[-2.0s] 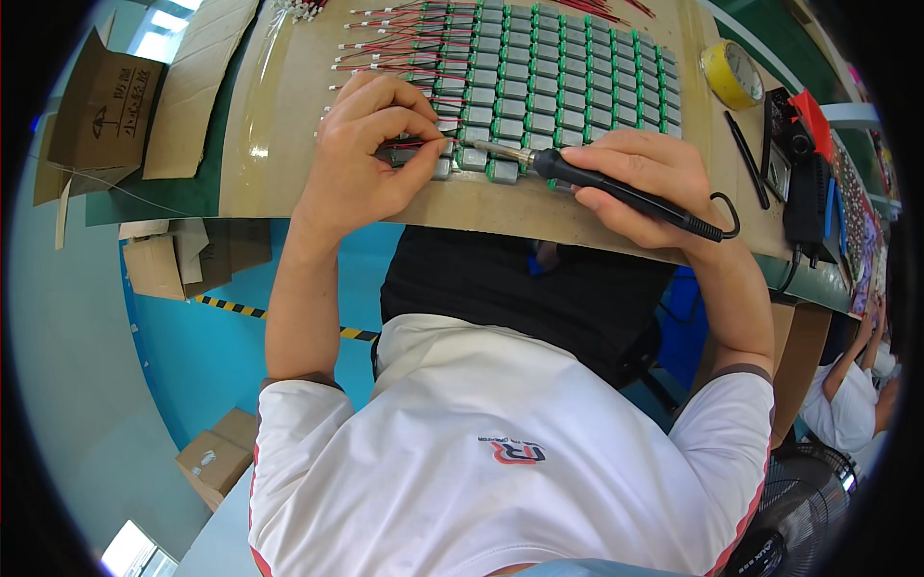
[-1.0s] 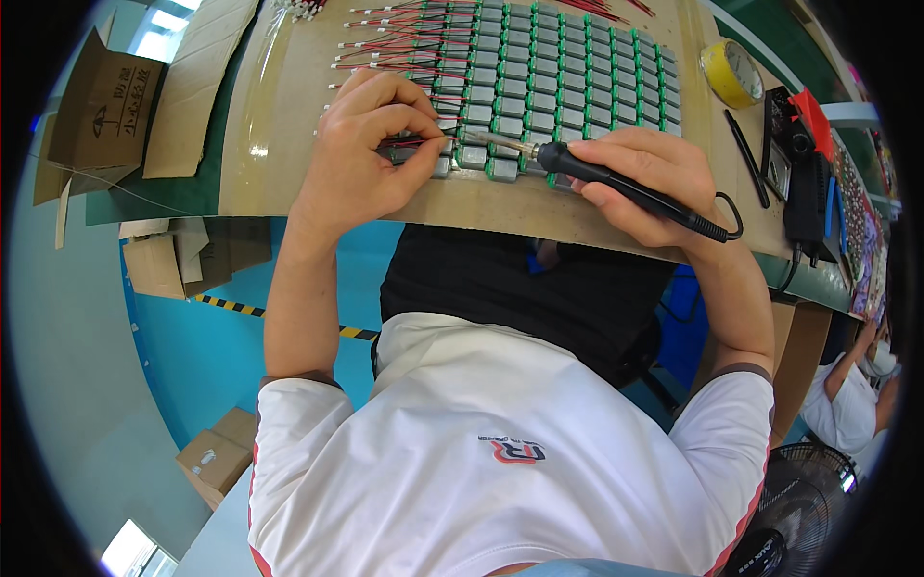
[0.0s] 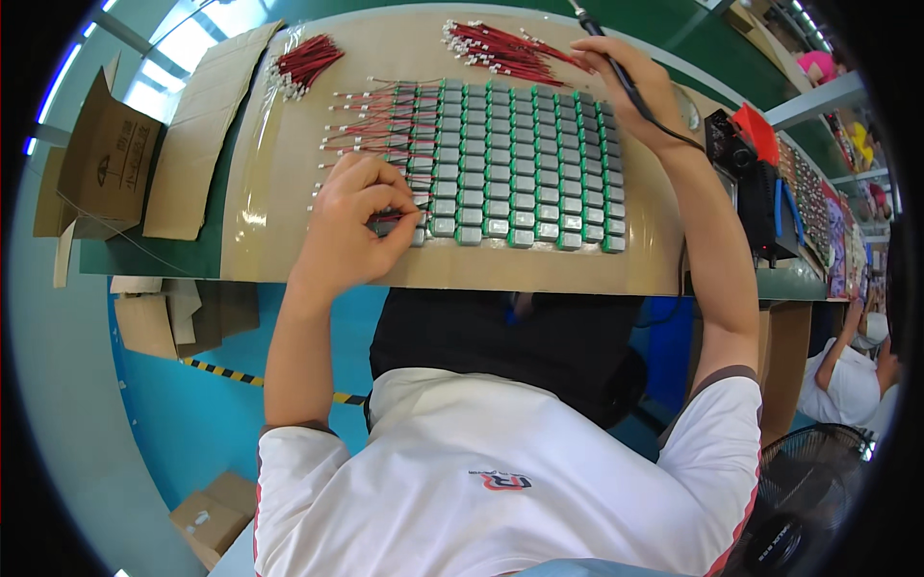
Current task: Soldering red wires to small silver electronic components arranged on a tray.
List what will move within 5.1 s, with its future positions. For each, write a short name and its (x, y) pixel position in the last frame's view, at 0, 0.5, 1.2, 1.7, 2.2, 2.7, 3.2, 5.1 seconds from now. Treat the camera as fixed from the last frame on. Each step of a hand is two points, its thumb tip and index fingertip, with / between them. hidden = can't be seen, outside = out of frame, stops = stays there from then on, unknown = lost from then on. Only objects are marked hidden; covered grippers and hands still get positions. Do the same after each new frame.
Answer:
black soldering iron: (609, 58) (586, 50) (598, 41) (599, 59) (527, 164) (529, 162) (550, 154) (550, 238)
red and black wire with white connector: hidden hidden (558, 47) (529, 63) (463, 200) (455, 197) (410, 193) (391, 216)
left hand: (408, 216)/(403, 214) (408, 214)/(407, 209) (410, 211)/(409, 206) (409, 211)/(406, 190) (475, 212)/(471, 188) (470, 203)/(469, 191) (419, 198)/(417, 190) (400, 220)/(394, 215)
right hand: (592, 57)/(580, 43) (569, 48)/(561, 40) (570, 47)/(567, 28) (561, 72)/(555, 44) (505, 198)/(492, 171) (504, 194)/(490, 165) (533, 178)/(513, 120) (541, 253)/(525, 218)

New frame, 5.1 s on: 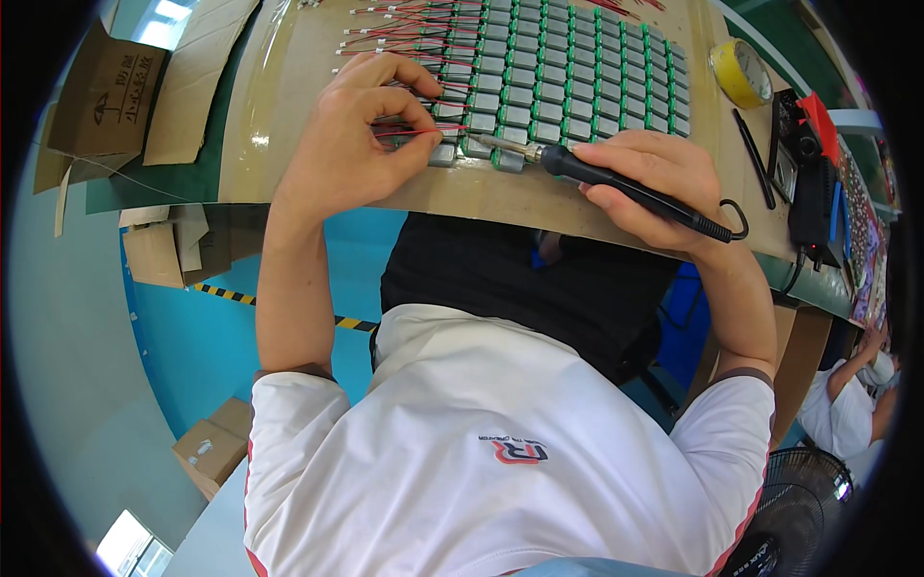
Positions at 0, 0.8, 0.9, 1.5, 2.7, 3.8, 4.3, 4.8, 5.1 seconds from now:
black soldering iron: (603, 177) (608, 172) (610, 169) (553, 121) (497, 112) (566, 253) stops
left hand: (425, 136)/(418, 129) (428, 134)/(419, 128) (427, 135)/(419, 129) (424, 134)/(420, 128) (438, 133)/(433, 117) (431, 145)/(423, 139) stops
right hand: (590, 193)/(578, 149) (596, 188)/(585, 142) (595, 186)/(586, 138) (524, 145)/(512, 121) (477, 131)/(460, 109) (553, 255)/(555, 220) stops

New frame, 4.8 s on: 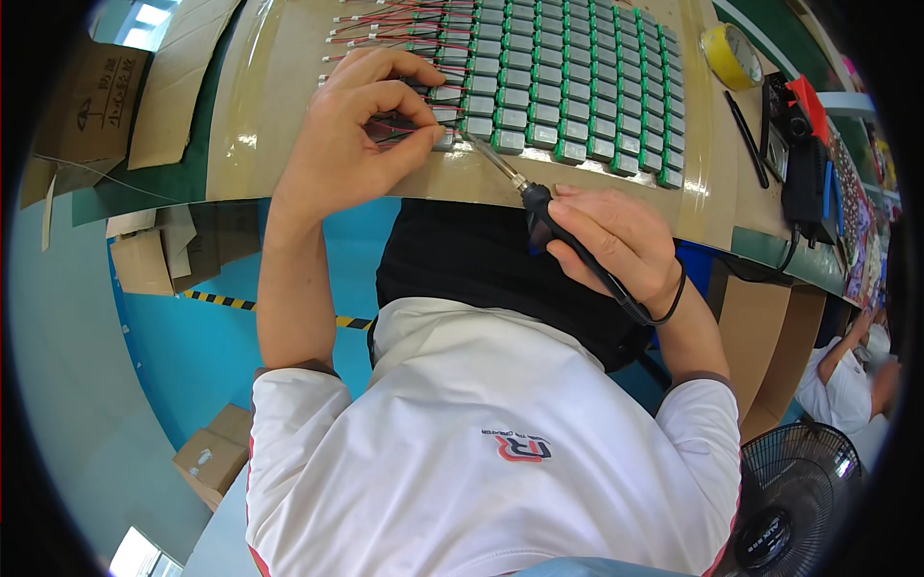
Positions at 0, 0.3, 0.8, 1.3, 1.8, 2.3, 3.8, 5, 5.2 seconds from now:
black soldering iron: (566, 235) (566, 236) (563, 235) (570, 239) (615, 214) (741, 122) (696, 4) outside outside
red and black wire with white connector: (404, 131) (404, 131) (405, 132) (405, 132) (404, 131) (405, 134) (386, 146) stops
left hand: (427, 133)/(420, 125) (426, 132)/(419, 124) (425, 133)/(418, 125) (422, 133)/(420, 122) (426, 131)/(417, 125) (424, 131)/(415, 125) outside (592, 16)/(582, 5) outside
right hand: (553, 236)/(553, 205) (551, 237)/(552, 205) (555, 236)/(553, 205) (556, 237)/(559, 205) (598, 219)/(610, 176) (729, 96)/(737, 69) outside outside outside

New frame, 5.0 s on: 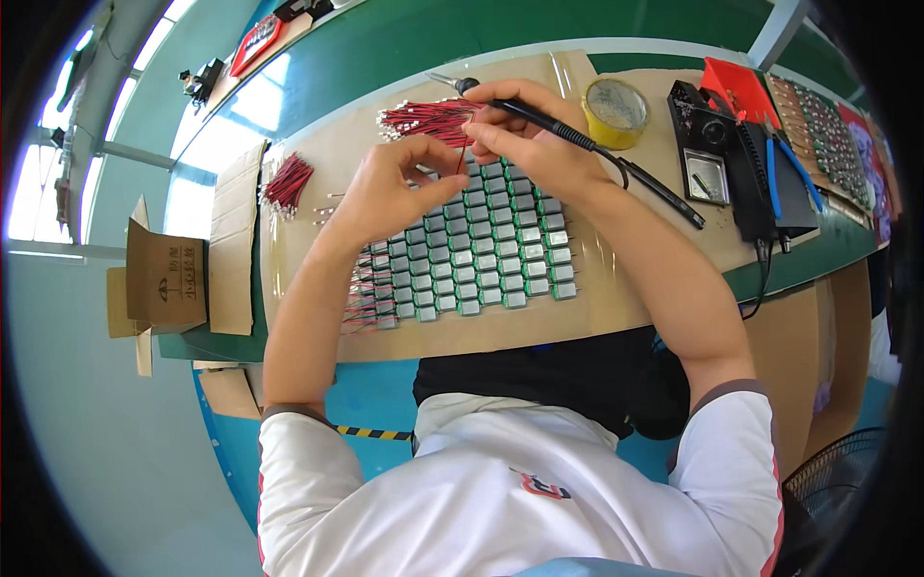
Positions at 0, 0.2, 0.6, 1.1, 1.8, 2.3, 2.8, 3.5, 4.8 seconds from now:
black soldering iron: (515, 108) (512, 117) (492, 125) (473, 133) (469, 145) (509, 143) (493, 167) (491, 169) (490, 180)
red and black wire with white connector: (462, 156) (460, 161) (437, 168) (431, 169) (416, 167) (376, 186) (379, 190) (379, 188) (364, 196)
left hand: (461, 179)/(456, 169) (463, 155)/(462, 143) (434, 150)/(441, 148) (434, 171)/(440, 161) (417, 174)/(423, 171) (393, 184)/(392, 182) (390, 186)/(390, 184) (392, 185)/(389, 183) (379, 192)/(374, 193)
right hand: (475, 131)/(465, 101) (473, 139)/(464, 109) (457, 151)/(449, 118) (441, 158)/(433, 126) (442, 168)/(429, 141) (497, 152)/(481, 130) (492, 176)/(471, 153) (492, 180)/(470, 155) (464, 197)/(455, 168)

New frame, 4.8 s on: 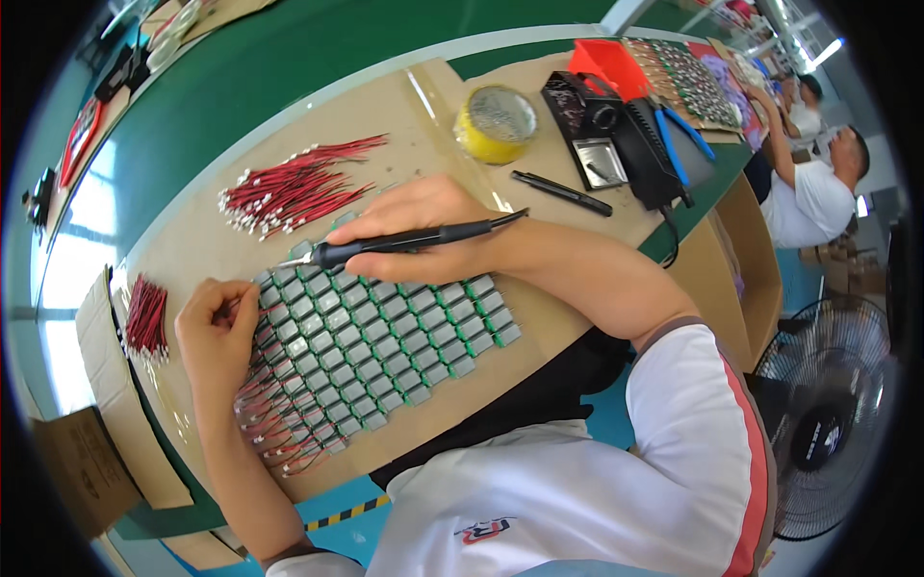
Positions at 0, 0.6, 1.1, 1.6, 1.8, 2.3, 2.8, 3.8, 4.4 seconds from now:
black soldering iron: (384, 244) (389, 241) (397, 223) (399, 235) (392, 243) (395, 234) (387, 242) stops
red and black wire with white connector: (234, 303) (230, 306) (249, 286) (244, 318) (240, 327) (252, 305) (250, 293) (253, 291) hidden
left hand: (248, 291)/(243, 294) (248, 289)/(243, 291) (263, 283)/(257, 274) (272, 316)/(261, 309) (267, 319)/(259, 313) (273, 304)/(260, 305) (271, 291)/(261, 294) (269, 288)/(257, 291) unknown
right hand: (360, 274)/(339, 242) (367, 273)/(345, 236) (391, 239)/(359, 216) (369, 266)/(347, 228) (365, 271)/(342, 234) (391, 251)/(360, 225) (391, 256)/(357, 231) stops

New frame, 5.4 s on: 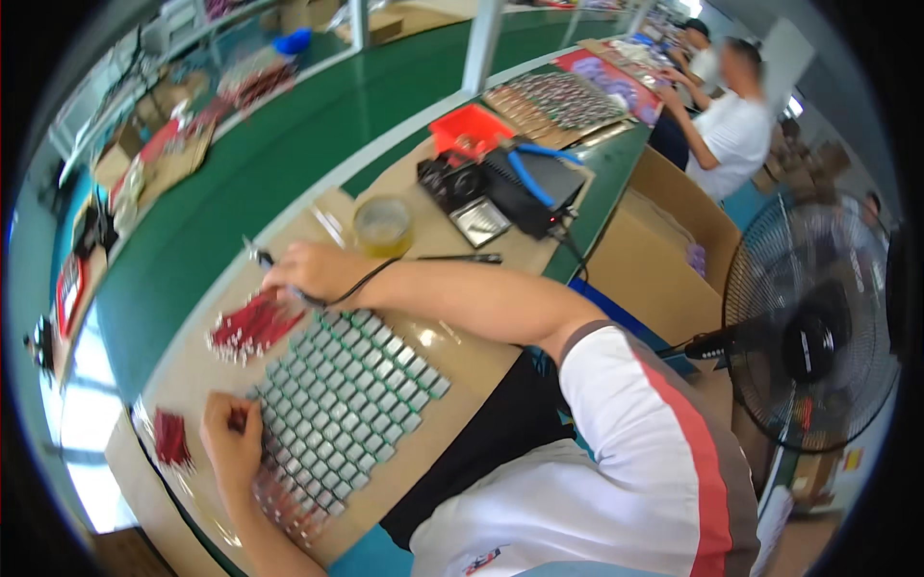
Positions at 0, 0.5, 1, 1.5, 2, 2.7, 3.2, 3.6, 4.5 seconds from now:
black soldering iron: (289, 280) (282, 269) (272, 262) (269, 250) (281, 218) (292, 285) (309, 326) (287, 305) (320, 329)
red and black wire with white connector: hidden hidden hidden hidden hidden hidden (283, 362) (269, 354) (255, 409)
left hand: (252, 405)/(243, 415) (253, 396)/(245, 403) (246, 390)/(238, 395) (246, 383)/(236, 379) (245, 385)/(236, 369) (230, 378)/(200, 357) (290, 367)/(286, 353) (272, 367)/(270, 367) (265, 404)/(261, 397)
right hand: (283, 300)/(274, 292) (286, 287)/(273, 278) (274, 279)/(263, 271) (273, 266)/(259, 253) (283, 232)/(265, 225) (284, 303)/(271, 302) (303, 344)/(281, 337) (279, 341)/(261, 332) (324, 345)/(285, 322)

